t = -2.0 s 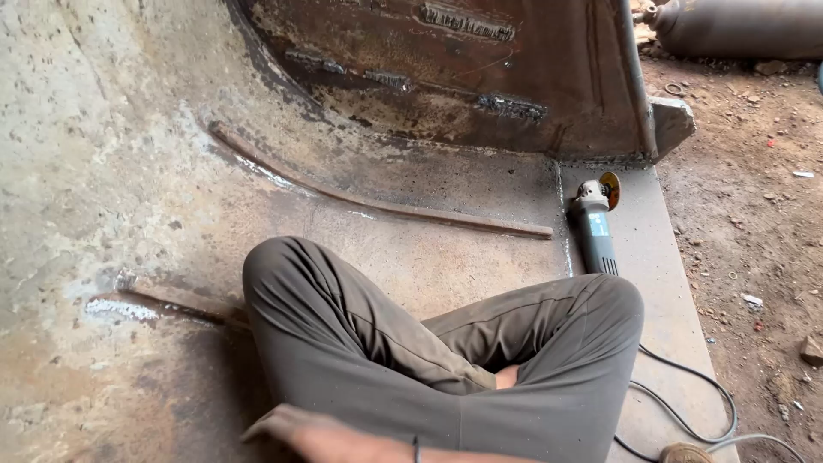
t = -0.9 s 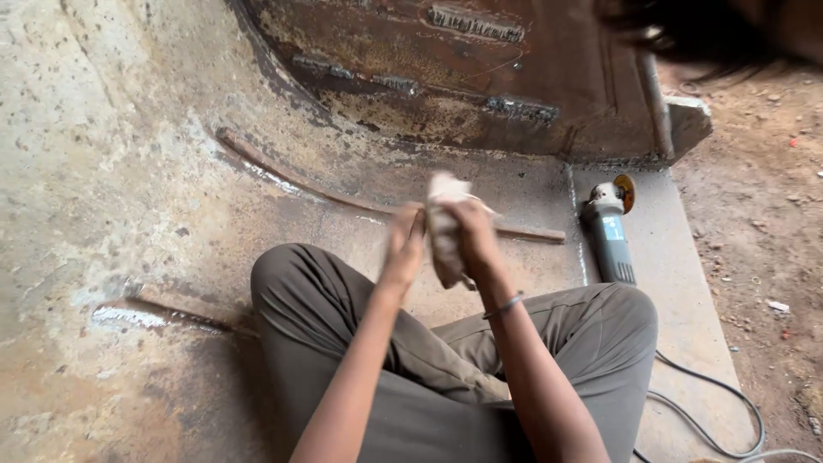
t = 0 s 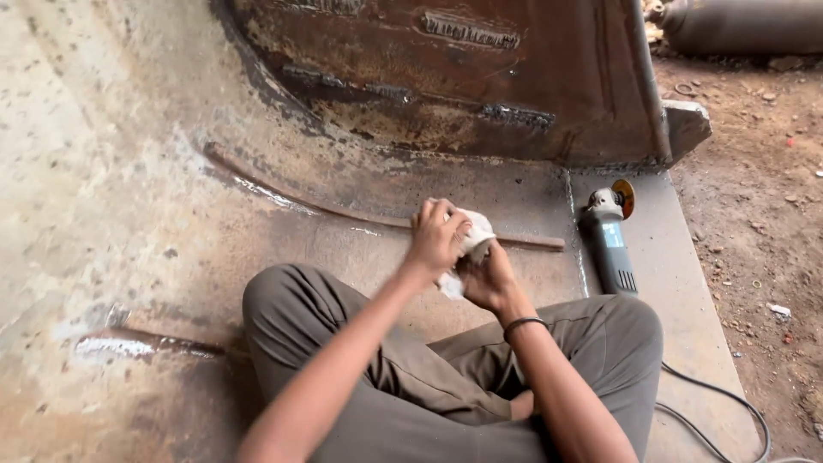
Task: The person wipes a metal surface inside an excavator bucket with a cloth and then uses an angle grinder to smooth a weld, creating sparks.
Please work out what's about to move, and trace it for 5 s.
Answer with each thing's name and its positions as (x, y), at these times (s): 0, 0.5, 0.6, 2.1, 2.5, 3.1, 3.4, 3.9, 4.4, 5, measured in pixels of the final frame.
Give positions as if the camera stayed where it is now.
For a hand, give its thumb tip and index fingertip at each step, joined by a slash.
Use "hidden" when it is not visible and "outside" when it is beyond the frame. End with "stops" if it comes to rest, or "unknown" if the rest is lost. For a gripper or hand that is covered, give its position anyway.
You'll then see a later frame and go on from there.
dirty white cloth rag: (468, 244) (578, 11) (548, 6) hidden hidden hidden (341, 30) (337, 47) (345, 50) (491, 94)
left hand: (471, 235)/(469, 231) (395, 256)/(385, 225) (396, 263)/(387, 235) (411, 288)/(404, 273) (410, 290)/(404, 275) (408, 291)/(401, 278) (414, 300)/(409, 288) (412, 300)/(408, 284) (417, 302)/(407, 292) (419, 307)/(410, 295)
right hand: (447, 236)/(437, 245) (542, 51)/(569, 23) (530, 39)/(549, 13) unknown

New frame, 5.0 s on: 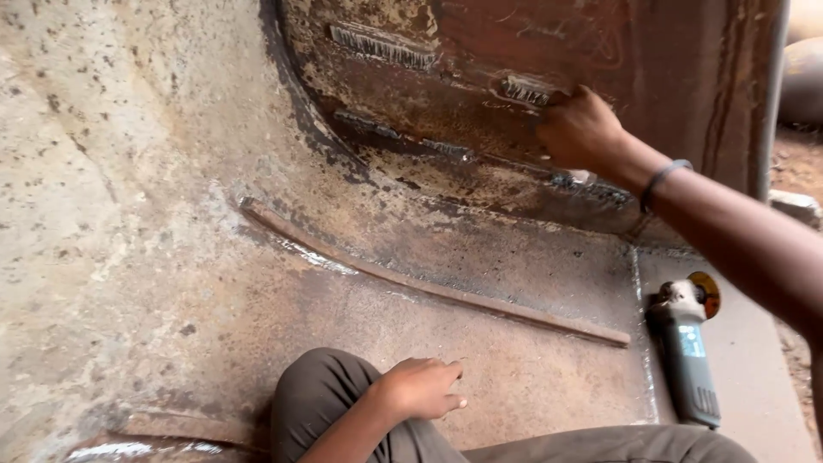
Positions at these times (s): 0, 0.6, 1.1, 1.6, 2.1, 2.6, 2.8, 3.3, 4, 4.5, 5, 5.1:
dirty white cloth rag: (574, 170) (671, 150) (653, 201) (483, 154) (440, 138) (332, 120) (383, 149) (510, 184) (609, 214) (489, 220) (273, 201) (280, 204)
left hand: (461, 405)/(450, 380) (465, 409)/(456, 384) (464, 410)/(453, 383) (458, 410)/(442, 392) (457, 420)/(444, 398) (458, 426)/(446, 402) (460, 426)/(449, 403) (465, 434)/(465, 401) (469, 428)/(459, 401) (459, 421)/(449, 395) (452, 422)/(450, 388) (452, 423)/(449, 392)
right hand: (555, 151)/(578, 141) (677, 154)/(690, 145) (647, 215)/(662, 207) (485, 156)/(491, 146) (444, 138)/(457, 134) (358, 147)/(343, 133) (388, 182)/(367, 174) (502, 203)/(505, 190) (603, 235)/(598, 227) (481, 229)/(493, 204) (282, 207)/(276, 198) (290, 212)/(281, 198)

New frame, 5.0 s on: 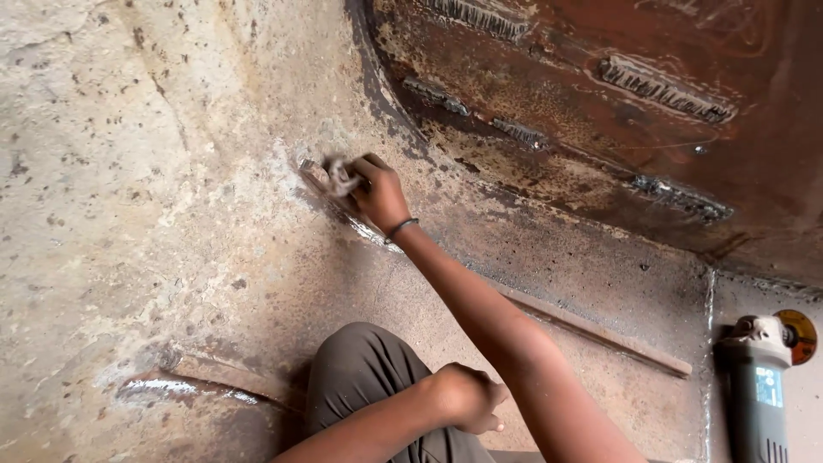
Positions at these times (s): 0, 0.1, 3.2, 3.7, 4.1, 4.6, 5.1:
dirty white cloth rag: (341, 177) (346, 182) hidden hidden hidden outside (642, 239)
left hand: (499, 430)/(498, 394) (498, 432)/(496, 398) outside outside unknown
right hand: (348, 184)/(344, 175) (355, 190)/(349, 176) outside outside/(625, 438) (778, 405)/(757, 352) (779, 350)/(776, 312) (724, 186)/(696, 179)

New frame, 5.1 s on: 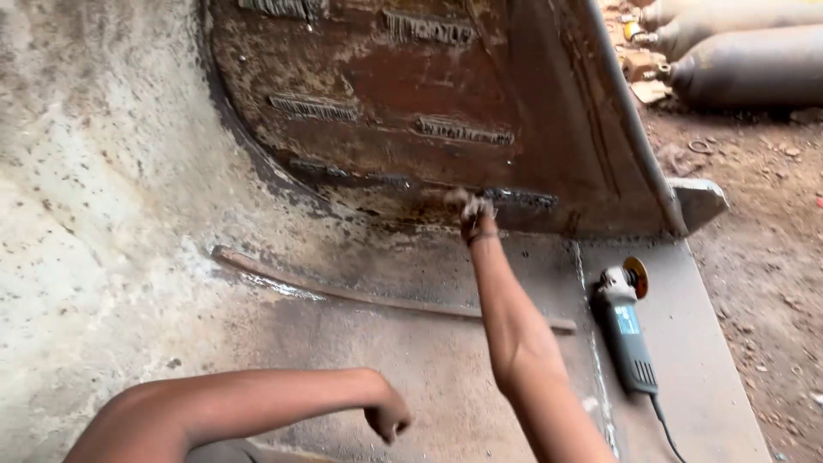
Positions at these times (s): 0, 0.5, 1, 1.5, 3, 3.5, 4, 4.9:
dirty white cloth rag: (471, 206) (543, 180) (536, 170) (461, 164) (379, 290) (369, 417) stops
corded angle grinder with orange disc: (626, 324) (626, 324) (626, 324) (626, 324) (626, 324) (607, 284) (601, 281) (510, 263)
left hand: (387, 427)/(399, 418) (362, 400)/(373, 385) (371, 410)/(376, 391) (358, 413)/(360, 396) (359, 394)/(358, 380) (372, 397)/(369, 386) (413, 341)/(420, 335) (529, 332)/(494, 264)
right hand: (513, 150)/(499, 149) (574, 176)/(553, 183) (536, 160)/(539, 157) (447, 174)/(444, 168) (381, 287)/(380, 276) (585, 299)/(643, 294) (571, 297)/(616, 287) (507, 277)/(498, 251)

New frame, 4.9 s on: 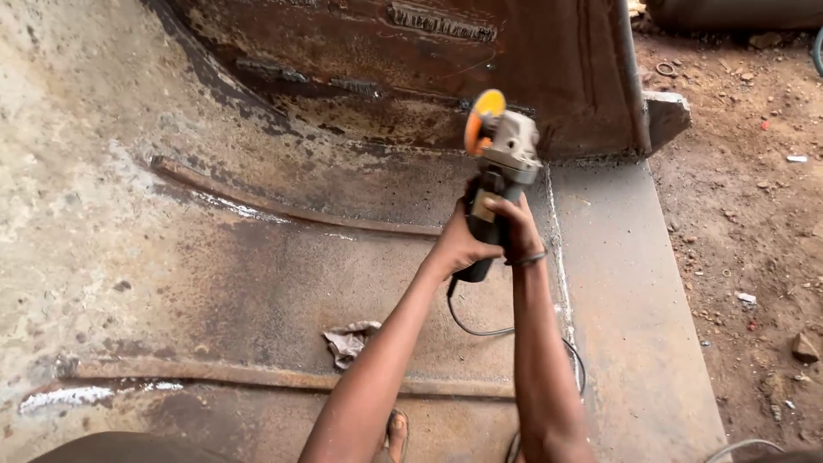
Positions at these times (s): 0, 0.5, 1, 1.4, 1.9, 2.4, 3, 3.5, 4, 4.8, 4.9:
corded angle grinder with orange disc: (496, 183) (499, 207) (495, 191) (486, 163) (478, 139) (473, 135) (470, 130) (475, 121) stops
left hand: (509, 254)/(477, 195) (486, 250)/(468, 223) (481, 247)/(466, 218) (458, 214)/(453, 178) (441, 190)/(444, 151) (438, 177)/(442, 142) (440, 172)/(442, 139) (439, 162)/(443, 131) (446, 169)/(444, 136) stops
right hand: (493, 196)/(483, 176) (490, 198)/(484, 200) (492, 189)/(481, 193) (475, 159)/(470, 153) (472, 145)/(465, 144) (472, 140)/(466, 140) (468, 134)/(463, 135) (473, 125)/(464, 126) stops

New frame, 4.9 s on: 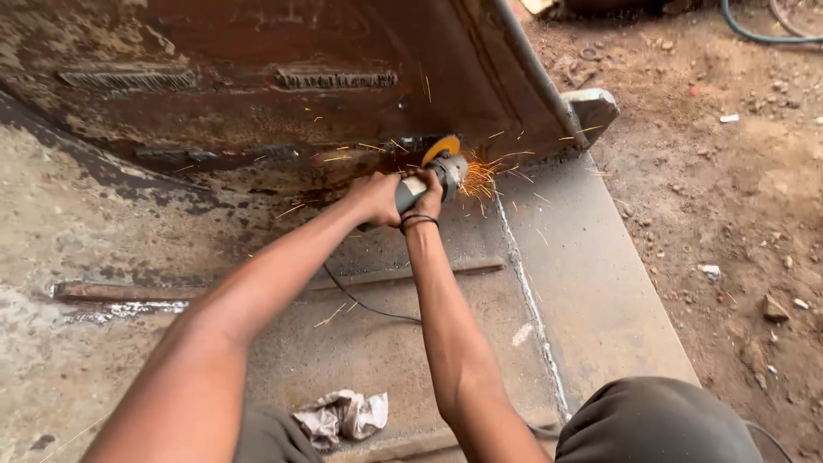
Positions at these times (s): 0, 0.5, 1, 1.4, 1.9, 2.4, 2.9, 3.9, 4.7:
left hand: (402, 226)/(393, 193) (409, 226)/(403, 194) (416, 224)/(407, 191) (416, 229)/(405, 198) (420, 219)/(408, 186) (405, 229)/(398, 200) (410, 233)/(401, 201) stops
right hand: (421, 169)/(416, 172) (432, 170)/(428, 171) (438, 169)/(432, 171) (432, 171)/(428, 173) (434, 161)/(431, 164) (424, 170)/(419, 173) (429, 175)/(424, 177) (433, 170)/(429, 173) (430, 178)/(427, 180)

